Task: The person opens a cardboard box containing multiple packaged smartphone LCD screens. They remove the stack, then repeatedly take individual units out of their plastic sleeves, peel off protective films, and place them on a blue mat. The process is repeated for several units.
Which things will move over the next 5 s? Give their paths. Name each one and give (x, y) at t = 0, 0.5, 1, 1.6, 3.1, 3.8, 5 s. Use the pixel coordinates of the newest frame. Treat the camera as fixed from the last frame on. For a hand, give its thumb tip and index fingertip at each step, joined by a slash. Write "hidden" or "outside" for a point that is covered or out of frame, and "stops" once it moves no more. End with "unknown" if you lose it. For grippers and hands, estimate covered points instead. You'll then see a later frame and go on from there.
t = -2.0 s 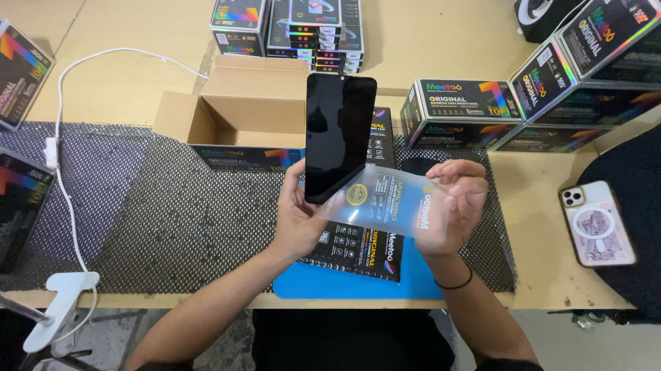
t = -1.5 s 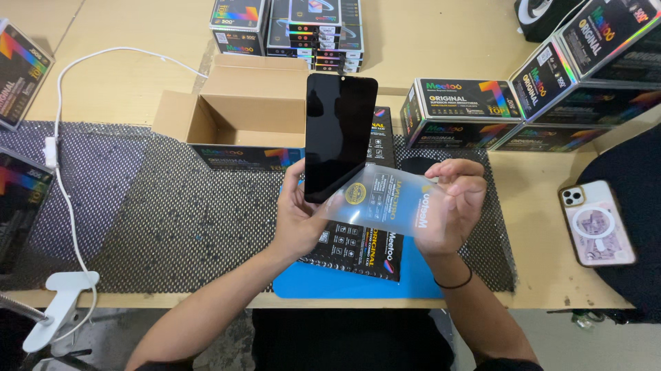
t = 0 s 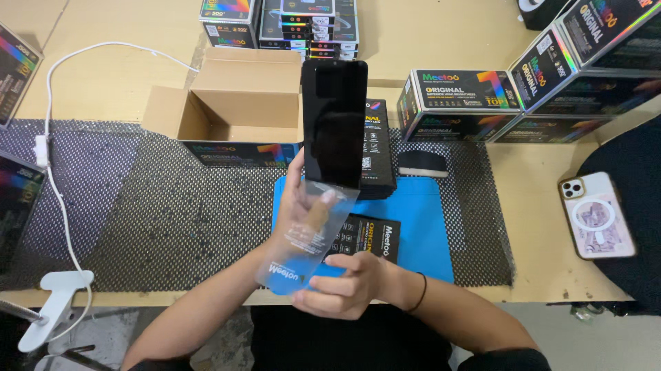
smartphone LCD screen: (333, 126) (334, 125) (329, 125) (319, 124) (356, 145) (353, 143) (340, 232)
clear printed protective film: (308, 239) (304, 240) (307, 238) (349, 218) (364, 159) (365, 182) (348, 242)
black Meetoo plastic sleeve: (353, 237) (353, 237) (353, 237) (353, 237) (353, 237) (353, 237) (318, 255)
left hand: (335, 192)/(315, 147) (331, 209)/(312, 144) (328, 191)/(309, 146) (338, 196)/(301, 139) (348, 205)/(335, 158) (345, 202)/(329, 154) (301, 223)/(309, 196)
right hand: (297, 295)/(294, 297) (294, 300)/(286, 301) (298, 303)/(293, 304) (392, 258)/(403, 247) (434, 66)/(429, 73) (399, 171)/(397, 134) (360, 220)/(346, 215)

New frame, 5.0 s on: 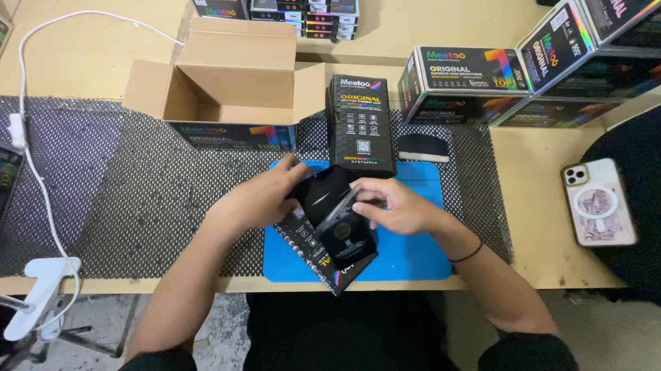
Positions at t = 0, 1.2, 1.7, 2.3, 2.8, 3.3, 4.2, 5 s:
smartphone LCD screen: (336, 218) (323, 233) (324, 234) (320, 235) (322, 234) (320, 235) (322, 236) (308, 231)
clear printed protective film: (344, 229) (323, 233) (324, 234) (320, 235) (322, 234) (320, 235) (321, 234) (307, 226)
black squeegee with white edge: (423, 147) (411, 148) (417, 148) (363, 260) (354, 276) (352, 273) (347, 281) (312, 239)
left hand: (295, 209)/(304, 180) (300, 192)/(289, 184) (297, 194)/(290, 184) (317, 204)/(290, 193) (315, 199)/(294, 189) (313, 189)/(302, 188) (314, 181)/(303, 184) (303, 170)/(295, 172)
right hand: (357, 207)/(342, 201) (418, 160)/(416, 138) (419, 160)/(425, 126) (384, 264)/(362, 263) (369, 284)/(350, 279) (369, 278)/(348, 274) (370, 283)/(346, 284) (326, 246)/(315, 247)

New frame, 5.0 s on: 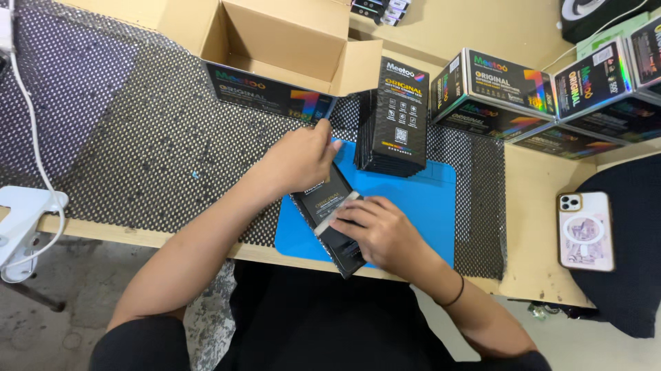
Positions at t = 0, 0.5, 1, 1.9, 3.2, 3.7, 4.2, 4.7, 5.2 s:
smartphone LCD screen: (328, 209) (326, 216) (333, 213) (338, 214) (377, 216) (433, 166) (501, 131) (495, 136) (424, 165)
clear printed protective film: (328, 204) (326, 214) (333, 213) (338, 214) (377, 216) (433, 166) (501, 131) (495, 136) (424, 165)
black Meetoo plastic sleeve: (315, 225) (315, 225) (315, 225) (315, 225) (315, 225) (343, 214) (364, 189) (360, 193) (383, 186)
black squeegee with white edge: (342, 217) (310, 184) (340, 200) (394, 229) (478, 213) stops
left hand: (337, 146)/(325, 146) (338, 133)/(323, 137) (322, 139)/(311, 139) (329, 188)/(317, 160) (369, 160)/(370, 130) (339, 267)/(382, 214) (386, 235)/(395, 167) (365, 240)/(376, 179) (387, 238)/(394, 161)
right hand: (349, 227)/(334, 226) (325, 190)/(311, 192) (345, 191)/(328, 190) (376, 223)/(349, 228) (396, 188)/(398, 140) (469, 145)/(472, 120) (534, 150)/(548, 137) (533, 141)/(547, 123) (466, 151)/(476, 121)

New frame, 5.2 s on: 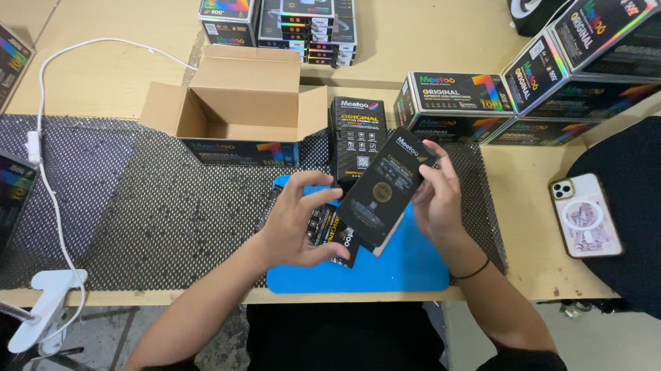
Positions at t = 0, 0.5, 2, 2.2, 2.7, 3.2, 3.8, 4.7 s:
smartphone LCD screen: (387, 187) (383, 176) (376, 148) (376, 148) (377, 147) (375, 149) (410, 130) (428, 117)
left hand: (350, 263)/(340, 192) (358, 215)/(366, 207) (365, 221)/(370, 214) (361, 218)/(372, 217) (355, 215)/(371, 221) (367, 218)/(371, 206) (367, 225)/(378, 203) (386, 270)/(387, 265)
right hand: (421, 167)/(425, 138) (428, 180)/(444, 150) (381, 195)/(375, 185) (385, 192)/(375, 182) (385, 192)/(376, 181) (377, 197)/(371, 186) (413, 180)/(405, 174) (431, 158)/(421, 150)

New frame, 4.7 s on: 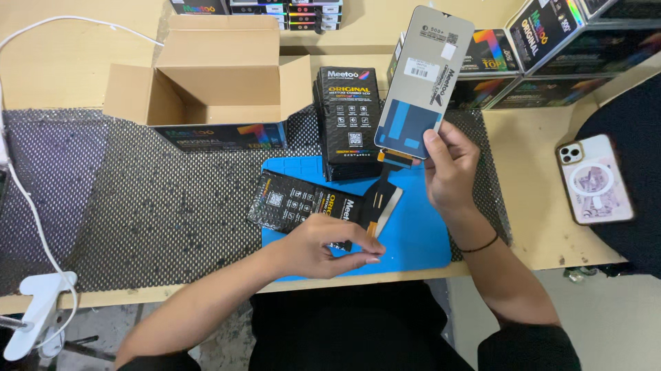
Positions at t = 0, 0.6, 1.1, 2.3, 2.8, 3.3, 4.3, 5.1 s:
smartphone LCD screen: (423, 83) (419, 85) (372, 118) (341, 194) (362, 181) (397, 183) (431, 141) (436, 148)
black Meetoo plastic sleeve: (306, 207) (306, 207) (306, 207) (306, 207) (306, 207) (306, 207) (301, 232) (312, 201)
left hand: (382, 258)/(384, 253) (379, 261)/(378, 256) (371, 229)/(370, 245) (355, 241)/(351, 237) (352, 234)/(361, 229) (368, 231)/(377, 220) (333, 269)/(320, 208) (360, 216)/(331, 151)
right hand: (428, 131)/(417, 121) (423, 132)/(412, 127) (385, 162)/(374, 156) (365, 231)/(356, 218) (388, 193)/(370, 166) (403, 151)/(424, 117) (463, 116)/(493, 103) (471, 136)/(513, 126)

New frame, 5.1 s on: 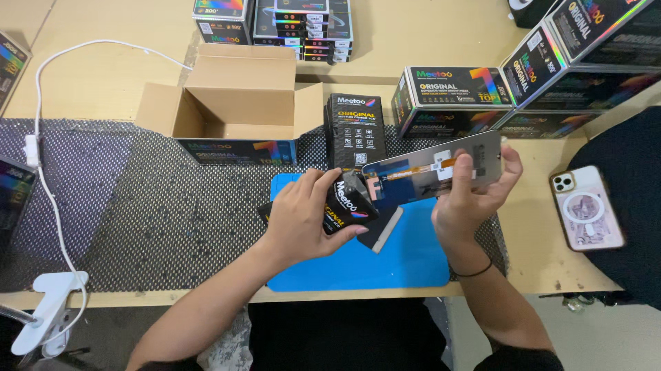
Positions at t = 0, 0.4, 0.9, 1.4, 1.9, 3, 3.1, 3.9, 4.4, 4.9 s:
smartphone LCD screen: (434, 170) (387, 186) hidden hidden hidden hidden hidden hidden hidden hidden
black Meetoo plastic sleeve: (322, 208) (321, 212) (324, 208) (181, 134) hidden hidden hidden hidden hidden hidden
black Meetoo plastic sleeve: (356, 134) (356, 134) (356, 134) (356, 134) (356, 134) (327, 184) (345, 189) (322, 186) (279, 190) (275, 190)
smartphone LCD screen: hidden hidden hidden hidden hidden hidden hidden (392, 175) (429, 164) (403, 185)
left hand: (363, 229)/(339, 168) (365, 223)/(330, 173) (319, 197)/(315, 161) (167, 140)/(160, 135) (248, 146)/(256, 139) (363, 237)/(307, 152) (362, 230)/(326, 157) (312, 217)/(344, 170) (274, 244)/(278, 184) (266, 226)/(275, 182)
right hand: (466, 160)/(503, 152) (392, 190)/(420, 170) (366, 211)/(369, 182) (419, 164)/(434, 142) (393, 156)/(396, 141) (329, 254)/(332, 223) (361, 243)/(368, 202) (405, 174)/(401, 188) (481, 138)/(462, 133) (444, 144)/(425, 150)

